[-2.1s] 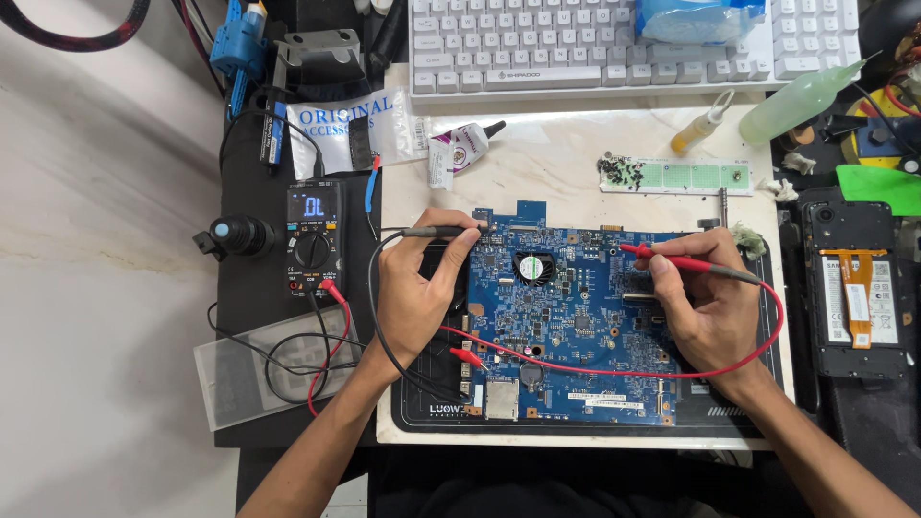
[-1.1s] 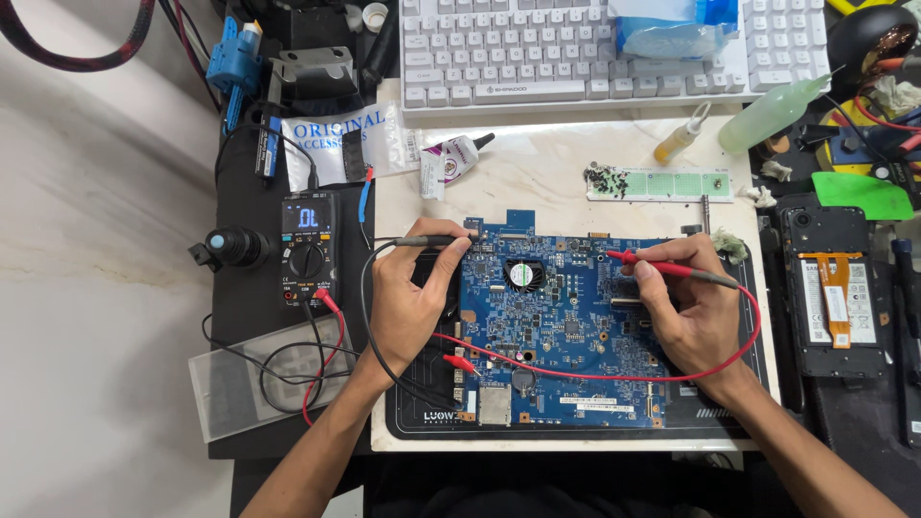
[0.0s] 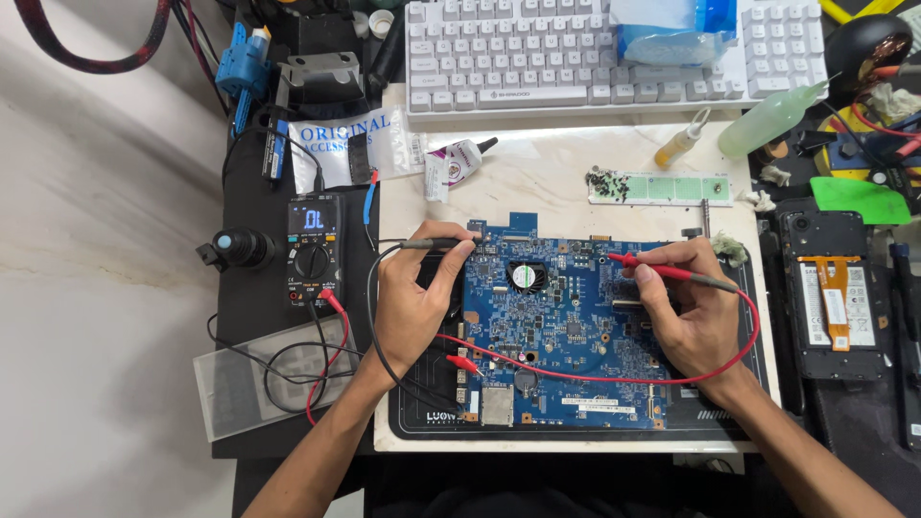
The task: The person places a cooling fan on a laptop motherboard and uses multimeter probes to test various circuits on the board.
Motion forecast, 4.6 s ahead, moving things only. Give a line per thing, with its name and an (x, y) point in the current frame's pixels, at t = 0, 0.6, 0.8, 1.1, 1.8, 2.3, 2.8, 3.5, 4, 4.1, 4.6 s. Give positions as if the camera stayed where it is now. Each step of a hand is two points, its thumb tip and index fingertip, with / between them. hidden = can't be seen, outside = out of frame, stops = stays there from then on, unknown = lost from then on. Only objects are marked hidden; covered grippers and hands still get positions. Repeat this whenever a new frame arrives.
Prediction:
black multimeter probe: (435, 243) (433, 243) (430, 243) (423, 243) (454, 264) (403, 97) (438, 90) (476, 160) (463, 186) stops
red multimeter probe: (669, 272) (668, 272) (709, 276) (788, 266) (578, 307) (394, 106) (442, 100) (453, 191) stops
black alligator clip: hidden hidden hidden hidden hidden (455, 310) (455, 310) (455, 310) (455, 310) (455, 310) (395, 246)
left hand: (469, 246)/(470, 238) (467, 245)/(470, 238) (465, 244)/(467, 238) (462, 245)/(463, 238) (461, 265)/(462, 254) (339, 249)/(440, 259) (199, 209)/(177, 202) (298, 217)/(264, 180) (439, 342)/(420, 300) (441, 332)/(425, 299) (399, 265)/(384, 261)
right hand: (642, 272)/(648, 262) (642, 273)/(650, 262) (682, 267)/(693, 261) (779, 259)/(779, 248) (533, 301)/(538, 278) (388, 102)/(410, 96) (405, 124)/(427, 106) (459, 151)/(433, 102) (697, 254)/(714, 240) (702, 258)/(720, 237) (674, 270)/(700, 236)

